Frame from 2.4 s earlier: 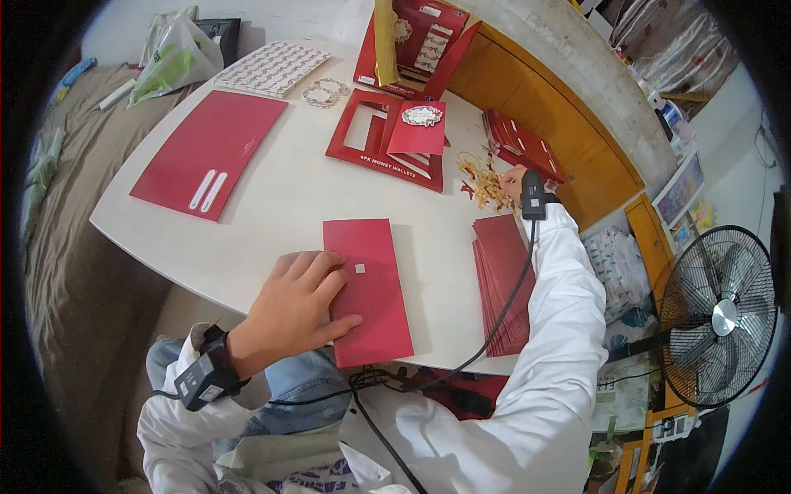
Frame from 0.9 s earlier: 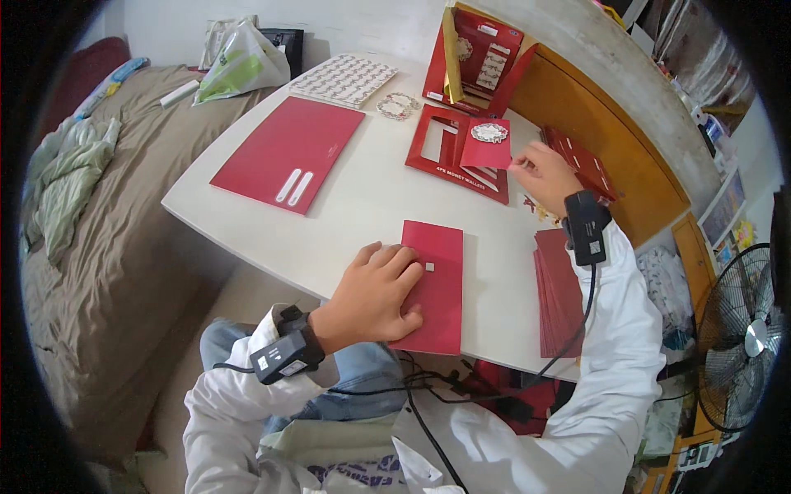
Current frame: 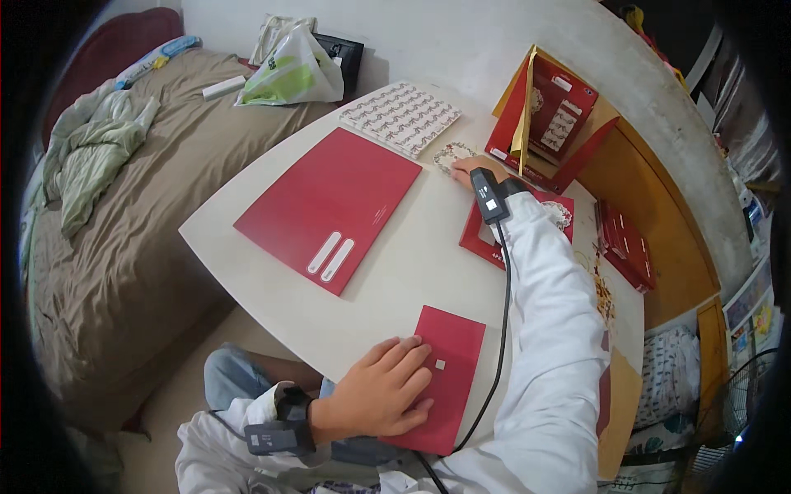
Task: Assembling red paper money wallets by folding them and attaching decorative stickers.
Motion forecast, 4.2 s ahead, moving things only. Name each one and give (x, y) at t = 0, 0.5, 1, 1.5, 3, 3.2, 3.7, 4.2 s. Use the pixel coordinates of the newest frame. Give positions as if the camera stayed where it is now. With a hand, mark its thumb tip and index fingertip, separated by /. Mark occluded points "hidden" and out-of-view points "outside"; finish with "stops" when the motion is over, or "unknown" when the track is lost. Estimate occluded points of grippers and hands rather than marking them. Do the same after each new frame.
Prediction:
white wreath greeting sticker: (452, 157) (457, 156) (515, 229) (531, 384) (444, 360) (445, 355) (445, 355) (440, 361)
left hand: (426, 401)/(416, 376) (429, 402)/(423, 376) (429, 393)/(424, 365) (426, 385)/(417, 359) (428, 382)/(416, 345) (434, 384)/(419, 344) (436, 386)/(423, 346) (433, 386)/(431, 348)
right hand: (450, 178)/(450, 169) (469, 150)/(471, 147) (548, 223)/(544, 212) (553, 364)/(574, 318) (456, 337)/(460, 318) (450, 330)/(457, 315) (447, 329)/(454, 315) (449, 346)/(457, 326)

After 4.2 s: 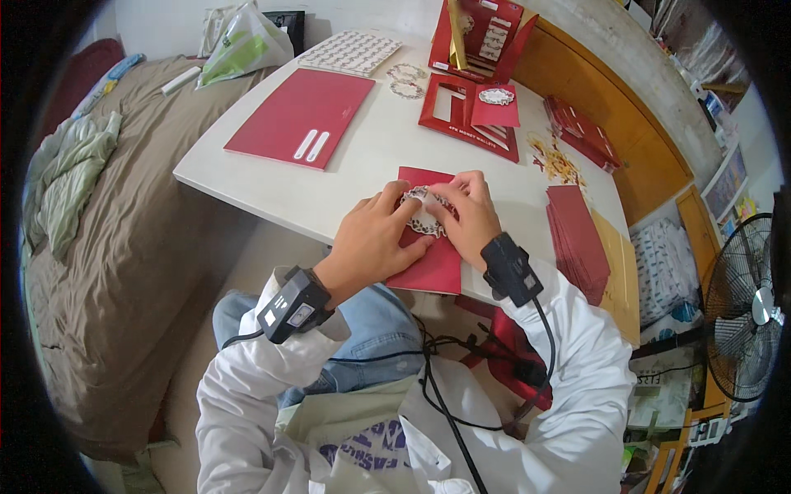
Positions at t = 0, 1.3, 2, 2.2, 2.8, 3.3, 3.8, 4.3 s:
small bunch of red envelopes: (578, 238) (578, 238) (578, 238) (578, 238) (570, 236) (575, 227) (576, 231) (594, 198)
left hand: (427, 241)/(415, 203) (421, 240)/(426, 206) (419, 302)/(426, 230) (420, 298)/(419, 230) (421, 289)/(418, 228) (421, 290)/(420, 228) (423, 290)/(420, 229) (417, 299)/(419, 229)
right hand: (432, 208)/(435, 189) (445, 303)/(450, 256) (491, 288)/(501, 247) (573, 264)/(583, 236) (585, 244)/(590, 231) (589, 239)/(596, 219) (590, 243)/(593, 224) (613, 219)/(613, 190)

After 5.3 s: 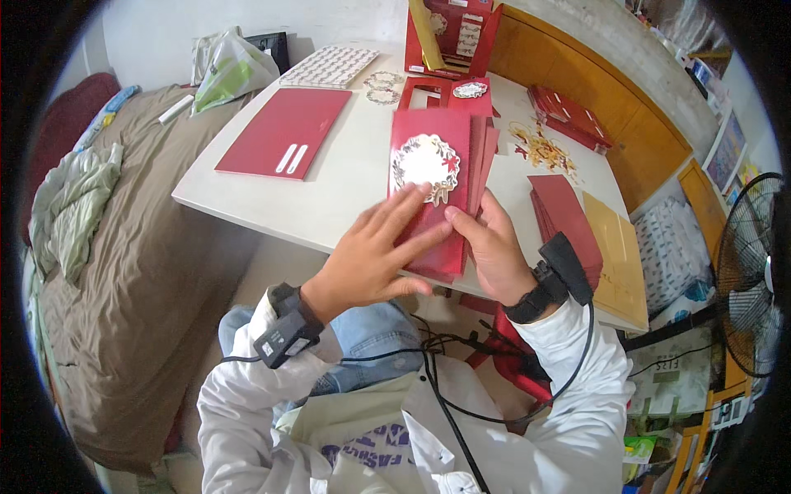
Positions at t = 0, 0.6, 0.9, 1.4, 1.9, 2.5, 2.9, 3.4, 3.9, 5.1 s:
white wreath greeting sticker: (425, 168) (420, 177) (419, 177) (357, 168) (363, 174) (376, 121) (364, 135) (421, 173) (426, 180) (426, 191)
red paper money wallet: (428, 190) (430, 172) (428, 172) (361, 164) (371, 168) (380, 126) (374, 141) (428, 170) (434, 174) (433, 183)
small bunch of red envelopes: (480, 173) (490, 141) (490, 139) (412, 146) (412, 110) (430, 109) (410, 124) hidden hidden hidden
red money wallet with wreath decoration: (471, 98) (471, 98) (471, 98) (466, 103) (469, 109) (470, 145) (443, 125) hidden hidden hidden
left hand: (433, 282)/(438, 213) (413, 195)/(379, 126) (411, 200)/(382, 144) (358, 185)/(316, 137) (352, 206)/(318, 145) (382, 172)/(346, 115) (375, 181)/(357, 146) (397, 208)/(379, 146) (408, 212)/(391, 169) (409, 219)/(399, 178)
right hand: (453, 202)/(445, 179) (437, 207)/(440, 170) (436, 204)/(440, 168) (460, 129)/(475, 98) (460, 136)/(473, 119) (480, 162)/(489, 150) (452, 216)/(459, 179) (427, 209)/(430, 180) (425, 218)/(442, 186) (423, 225)/(427, 192)

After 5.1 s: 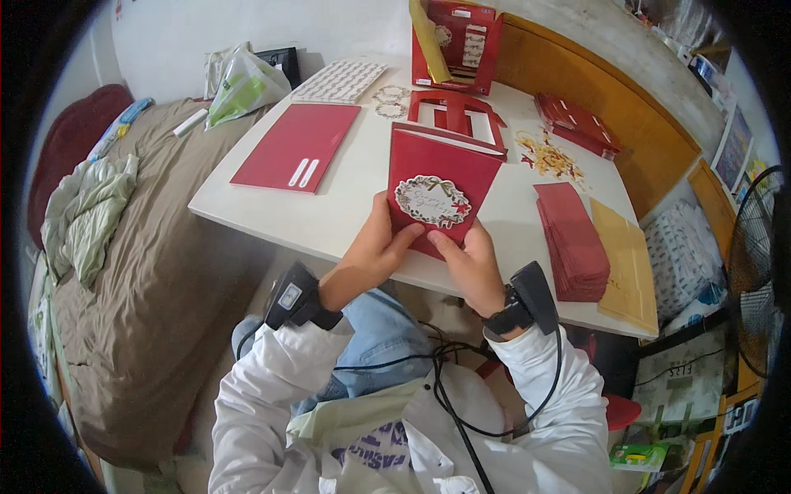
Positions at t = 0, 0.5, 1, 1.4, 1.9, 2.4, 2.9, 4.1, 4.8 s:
white wreath greeting sticker: (433, 201) (517, 230) (638, 216) (646, 195) (595, 120) (653, 40) (582, 2) (435, 48) (433, 87)
red paper money wallet: (440, 193) (531, 216) (625, 215) (627, 196) (580, 123) (618, 48) (565, 14) (439, 54) (433, 86)
red windowed money wallet packaging box: (456, 120) (456, 120) (456, 121) (453, 187) (431, 218) (453, 140) (454, 129) (448, 174) (447, 182)
left hand: (417, 229)/(407, 189) (485, 250)/(476, 213) (446, 155)/(439, 131) (445, 254)/(434, 229) (446, 213)/(433, 179) (452, 181)/(455, 108) (471, 168)/(462, 109) (412, 66)/(397, 44) (407, 74)/(405, 65)
right hand: (430, 234)/(434, 202) (513, 265)/(517, 226) (612, 248)/(625, 221) (616, 229)/(635, 201) (569, 158)/(589, 131) (611, 68)/(627, 51) (557, 58)/(554, 35) (463, 102)/(439, 70) (469, 96)/(448, 72)

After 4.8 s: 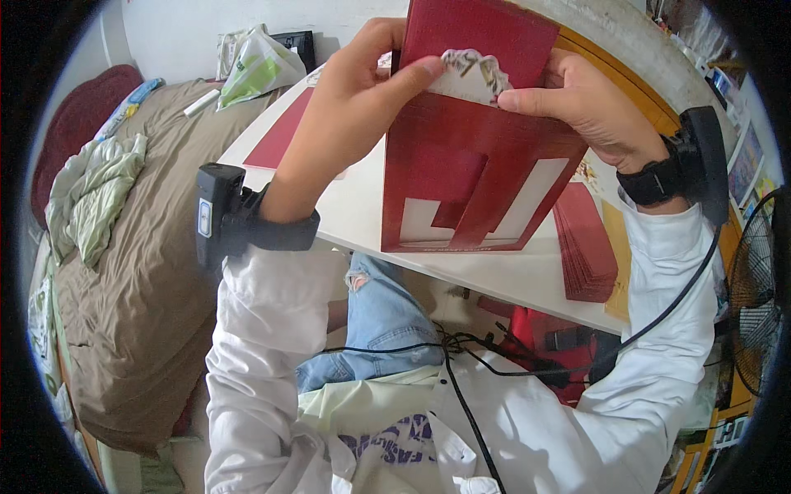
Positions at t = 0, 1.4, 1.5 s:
white wreath greeting sticker: (467, 82) (439, 190) (442, 192)
red paper money wallet: (467, 80) (437, 201) (438, 201)
left hand: (443, 66)/(439, 56) (439, 135)/(421, 105) (439, 139)/(421, 106)
right hand: (504, 94)/(481, 67) (489, 147)/(487, 114) (490, 151)/(487, 117)

